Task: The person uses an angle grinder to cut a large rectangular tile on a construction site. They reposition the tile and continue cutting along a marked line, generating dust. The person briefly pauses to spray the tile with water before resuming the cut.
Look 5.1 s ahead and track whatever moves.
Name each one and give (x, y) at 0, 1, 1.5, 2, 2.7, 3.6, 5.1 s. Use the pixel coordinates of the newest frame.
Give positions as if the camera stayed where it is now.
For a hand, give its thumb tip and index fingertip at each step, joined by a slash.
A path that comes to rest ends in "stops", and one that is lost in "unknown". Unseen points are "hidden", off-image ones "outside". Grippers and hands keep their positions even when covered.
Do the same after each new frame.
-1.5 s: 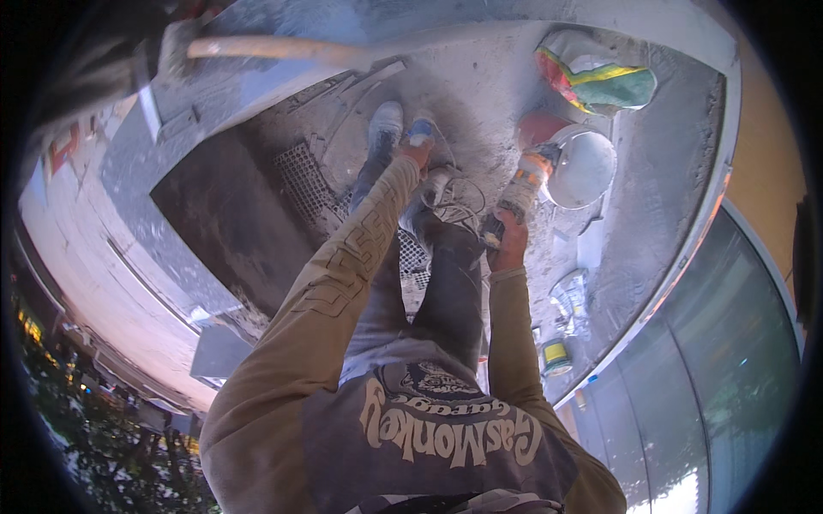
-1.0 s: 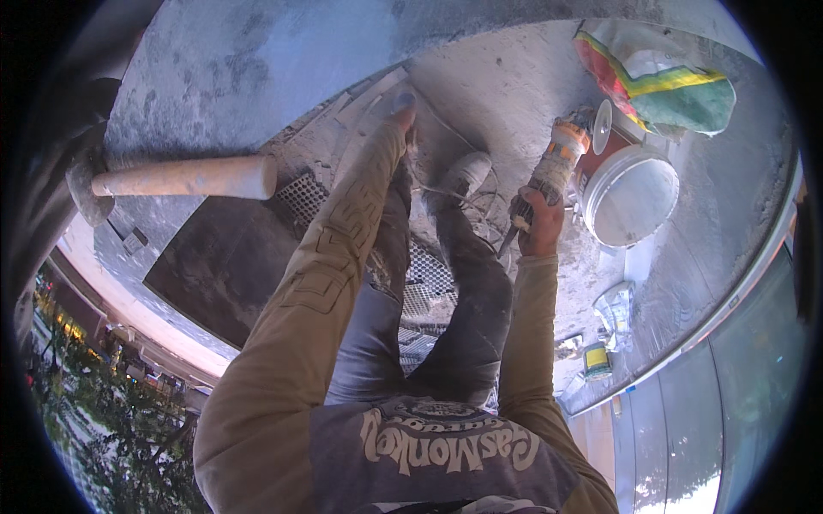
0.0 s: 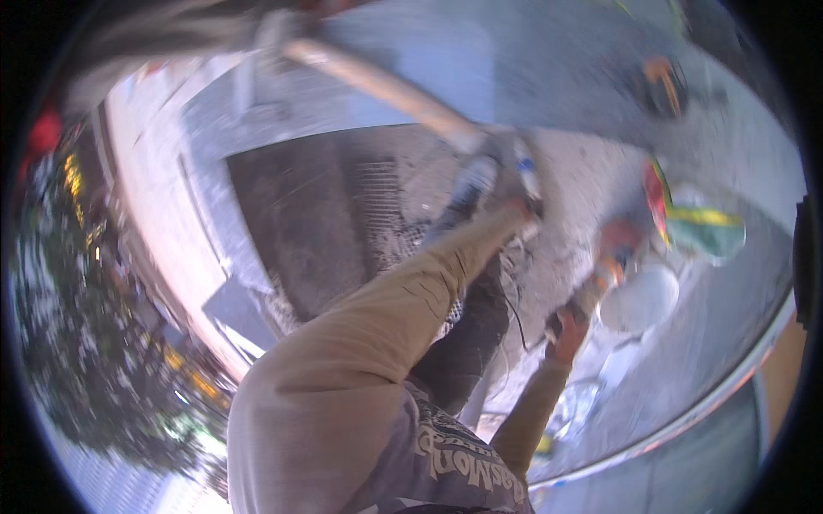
orange and grey angle grinder: (593, 290) (410, 307) (348, 279) (321, 309) (346, 326) (225, 210) (189, 147)
large blue-grey mitred tile: hidden (221, 231) (221, 231) (221, 231) (255, 194) (232, 208) (240, 210)
left hand: (533, 217)/(524, 217) (458, 318)/(458, 287) (392, 317)/(398, 279) (306, 298)/(306, 288) (274, 250)/(284, 251) (253, 266)/(277, 266) (247, 267)/(272, 265)
right hand: (561, 313)/(568, 303) (424, 392)/(442, 370) (363, 370)/(381, 345) (342, 373)/(358, 356) (360, 384)/(380, 369) (240, 271)/(246, 238) (210, 178)/(214, 150)

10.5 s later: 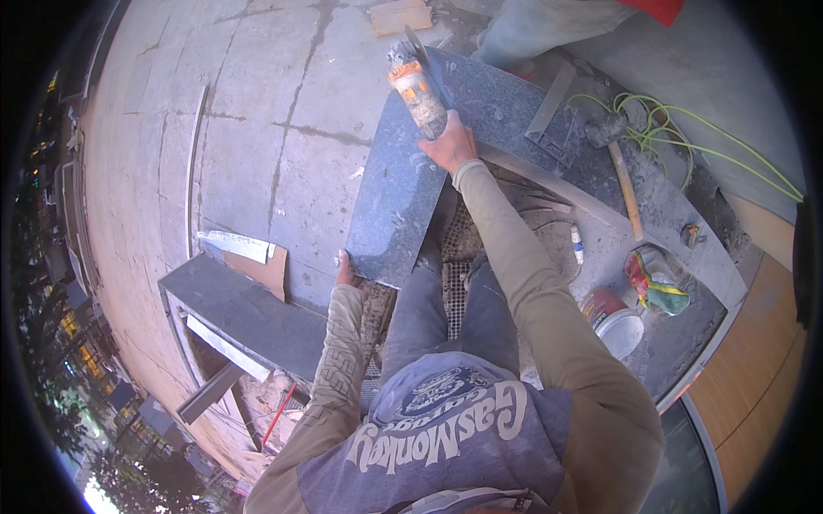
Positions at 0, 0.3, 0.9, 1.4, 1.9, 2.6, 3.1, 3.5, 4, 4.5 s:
orange and grey angle grinder: (415, 90) (414, 93) (415, 90) (415, 94) (419, 95) (419, 97) (421, 100) (423, 105) (421, 99) (424, 108)
right hand: (423, 141)/(444, 122) (424, 144)/(445, 123) (423, 142)/(445, 121) (426, 147)/(447, 126) (426, 146)/(448, 124) (428, 148)/(449, 126) (429, 153)/(452, 129) (431, 158)/(455, 134) (429, 151)/(451, 131) (435, 161)/(457, 141)

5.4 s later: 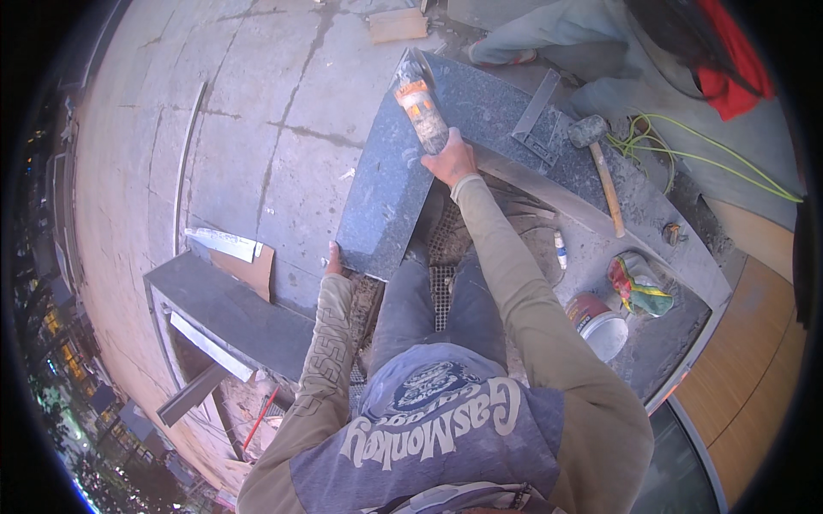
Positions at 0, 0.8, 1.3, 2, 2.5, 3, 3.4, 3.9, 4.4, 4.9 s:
orange and grey angle grinder: (419, 108) (418, 109) (421, 112) (422, 114) (418, 116) (424, 123) (427, 123) (429, 129) stops
right hand: (426, 157)/(447, 140) (425, 159)/(447, 142) (426, 162)/(448, 142) (426, 164)/(448, 145) (428, 167)/(450, 147) (434, 174)/(454, 155) (435, 173)/(455, 154) (436, 179)/(458, 158) (434, 177)/(456, 159) (436, 184)/(457, 164)

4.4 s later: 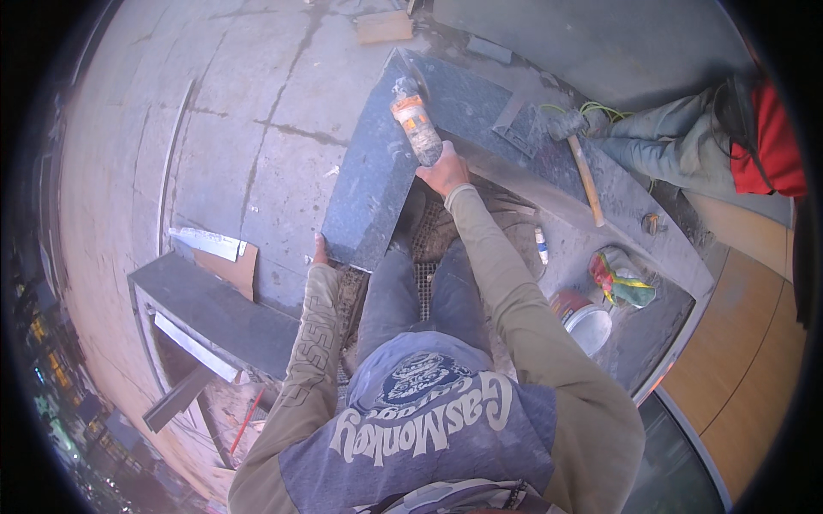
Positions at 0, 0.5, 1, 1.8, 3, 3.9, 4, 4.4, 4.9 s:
orange and grey angle grinder: (415, 121) (414, 125) (418, 127) (421, 131) (426, 135) (476, 156) (496, 162) (518, 175) (535, 170)
large blue-grey mitred tile: (372, 173) (368, 173) (373, 174) (374, 174) (377, 173) (384, 169) (387, 168) (386, 169) (386, 149)
left hand: (316, 232)/(338, 235) (314, 232)/(335, 233) (315, 232)/(336, 234) (316, 231)/(337, 232) (317, 230)/(337, 232) (320, 228)/(340, 228) (321, 227)/(341, 227) (329, 228)/(329, 247) (417, 180)/(364, 129)
right hand: (421, 169)/(442, 152) (423, 175)/(443, 157) (426, 176)/(445, 158) (430, 181)/(449, 162) (432, 185)/(451, 167) (474, 214)/(492, 192) (491, 221)/(508, 200) (504, 230)/(523, 214) (516, 222)/(533, 207)

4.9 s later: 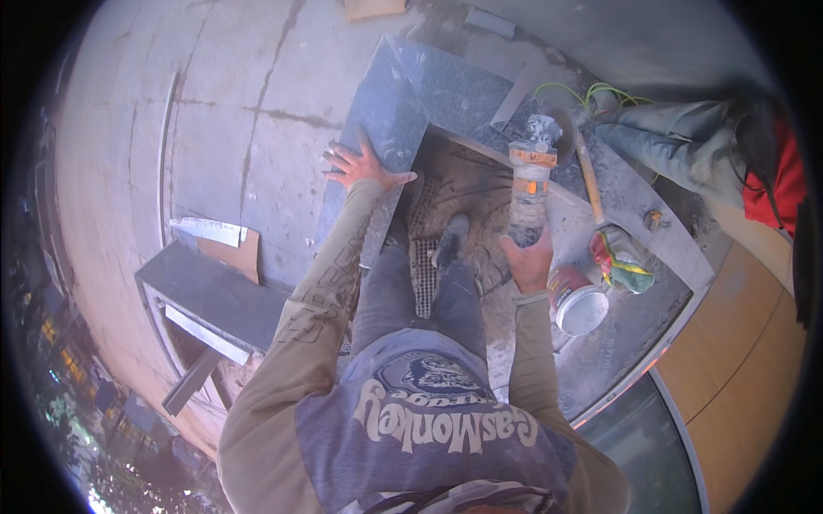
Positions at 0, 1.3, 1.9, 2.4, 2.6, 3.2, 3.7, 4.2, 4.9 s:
orange and grey angle grinder: (531, 180) (525, 148) (532, 138) (537, 138) (539, 141) (545, 152) (538, 132) (539, 122) (546, 207)
large blue-grey mitred tile: (375, 148) (374, 137) (349, 155) (355, 158) (362, 144) (392, 141) (395, 140) (382, 150) (364, 171)
left hand: (409, 178)/(352, 128) (411, 177)/(363, 123) (411, 170)/(361, 119) (413, 168)/(360, 120) (414, 168)/(364, 116) (420, 83)/(368, 56) (422, 70)/(370, 46) (392, 68)/(361, 48) (363, 255)/(357, 246)
right hand: (507, 235)/(527, 217) (504, 207)/(522, 189) (512, 203)/(532, 179) (517, 202)/(536, 179) (515, 204)/(535, 183) (518, 215)/(540, 192) (513, 190)/(530, 169) (512, 185)/(532, 165) (531, 271)/(549, 246)

